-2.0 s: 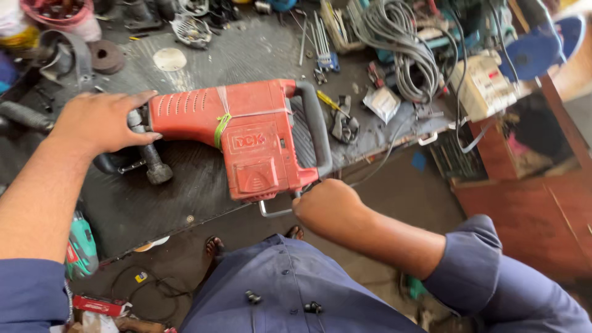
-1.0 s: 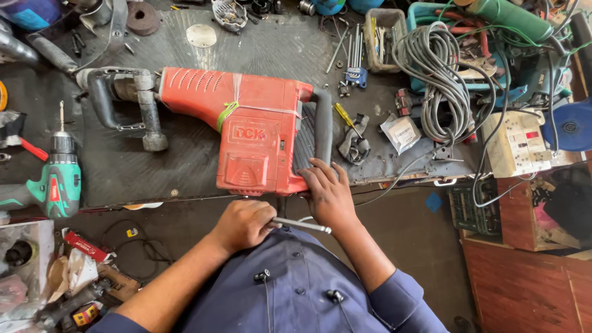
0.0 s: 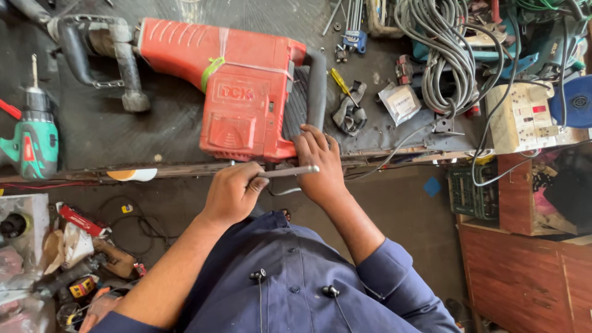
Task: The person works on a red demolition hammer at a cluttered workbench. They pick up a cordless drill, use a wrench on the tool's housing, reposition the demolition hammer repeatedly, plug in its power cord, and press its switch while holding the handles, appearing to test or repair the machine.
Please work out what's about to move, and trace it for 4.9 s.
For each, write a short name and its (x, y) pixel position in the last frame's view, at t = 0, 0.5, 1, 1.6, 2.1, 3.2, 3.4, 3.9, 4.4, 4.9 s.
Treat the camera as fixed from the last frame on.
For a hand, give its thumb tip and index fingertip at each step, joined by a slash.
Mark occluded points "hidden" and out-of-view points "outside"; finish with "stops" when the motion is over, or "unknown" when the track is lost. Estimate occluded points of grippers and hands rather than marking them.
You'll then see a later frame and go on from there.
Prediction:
red demolition hammer: (220, 79) (223, 82) (221, 88) (233, 83) (231, 75) (258, 61) (291, 58) (290, 70) (278, 62) (274, 65)
large L-shaped steel hex wrench: (276, 173) (271, 186) (175, 64) (300, 16) stops
hammer's grey power cord: (400, 146) (400, 146) (400, 146) (400, 146) (400, 146) (415, 141) (416, 139) (422, 137) (412, 143) (414, 142)
left hand: (266, 183)/(257, 181) (268, 187)/(262, 183) (177, 116)/(193, 113) (308, 8)/(295, 3) (306, 13)/(291, 20) (251, 96)/(242, 103) (342, 87)/(339, 72) (339, 106)/(333, 65) stops
right hand: (300, 157)/(295, 138) (302, 154)/(297, 136) (301, 160)/(294, 138) (319, 171)/(323, 142) (472, 22)/(484, 24) (538, 103)/(541, 105) (536, 102)/(538, 104) (531, 103)/(535, 101) (523, 107)/(535, 109) (524, 96)/(527, 92)

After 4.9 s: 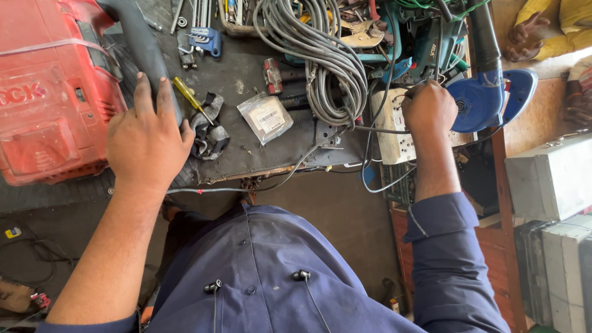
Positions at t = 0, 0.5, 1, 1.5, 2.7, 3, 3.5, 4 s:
red demolition hammer: (39, 88) (27, 97) (55, 117) (85, 113) (58, 118) (57, 120) (16, 116) outside
left hand: (184, 125)/(160, 78) (182, 125)/(160, 79) (165, 171)/(154, 132) (163, 166)/(155, 132) (157, 168)/(147, 131) (163, 168)/(153, 132) (170, 170)/(157, 129) (162, 174)/(148, 144)
right hand: (409, 100)/(412, 96) (415, 97)/(413, 97) (428, 151)/(435, 147) (424, 158)/(429, 155) (413, 146)/(420, 144) (413, 145)/(424, 145) (406, 142)/(415, 140) (409, 136)/(421, 131)

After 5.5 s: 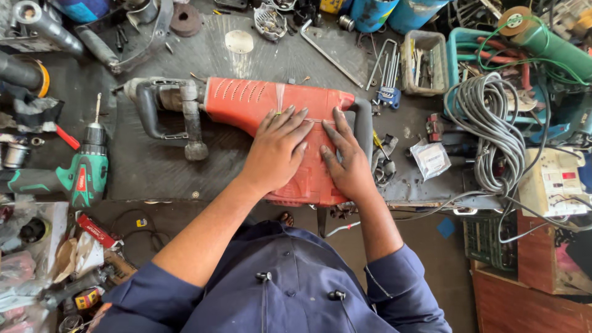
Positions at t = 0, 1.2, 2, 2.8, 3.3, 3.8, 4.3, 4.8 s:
red demolition hammer: (273, 125) (270, 114) (274, 112) (272, 111) (274, 127) stops
left hand: (305, 144)/(310, 121) (250, 103)/(296, 74) (256, 93)/(300, 101) (261, 96)/(299, 92) (258, 180)/(253, 133) (252, 150)/(242, 130) (251, 149)/(248, 138) (261, 151)/(259, 153)
right hand: (323, 148)/(326, 123) (391, 106)/(375, 133) (390, 100)/(383, 134) (389, 105)/(376, 134) (351, 181)/(349, 188) (345, 151)/(362, 126) (328, 155)/(342, 124) (345, 150)/(349, 124)

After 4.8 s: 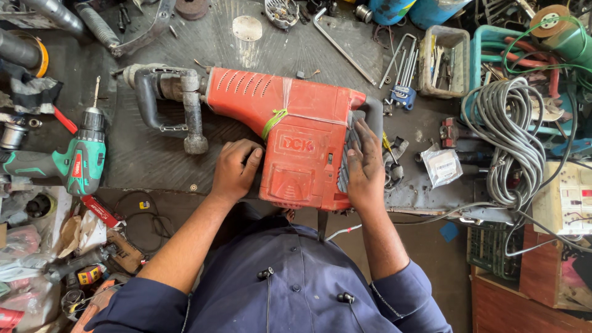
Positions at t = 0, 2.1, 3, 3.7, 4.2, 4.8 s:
left hand: (262, 148)/(261, 149) (269, 159)/(260, 143) stops
right hand: (351, 152)/(357, 124) (344, 158)/(360, 126) (342, 158)/(359, 126) (331, 159)/(355, 117) (316, 192)/(338, 151) (322, 189)/(332, 169)

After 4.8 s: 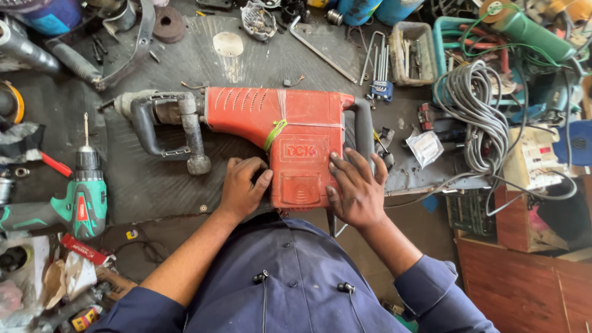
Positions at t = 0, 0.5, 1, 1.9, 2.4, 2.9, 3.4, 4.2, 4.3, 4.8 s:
left hand: (277, 169)/(266, 170) (270, 167)/(268, 167) (272, 164)/(270, 159) (327, 161)/(330, 118) (327, 156)/(329, 113) (325, 159)/(329, 114) (326, 153)/(332, 110) (317, 136)/(304, 101) (306, 134)/(293, 99) (313, 143)/(317, 133)
right hand: (329, 188)/(334, 167) (315, 198)/(337, 159) (311, 196)/(333, 160) (352, 163)/(354, 156) (352, 163)/(354, 160) (352, 162)/(354, 155) stops

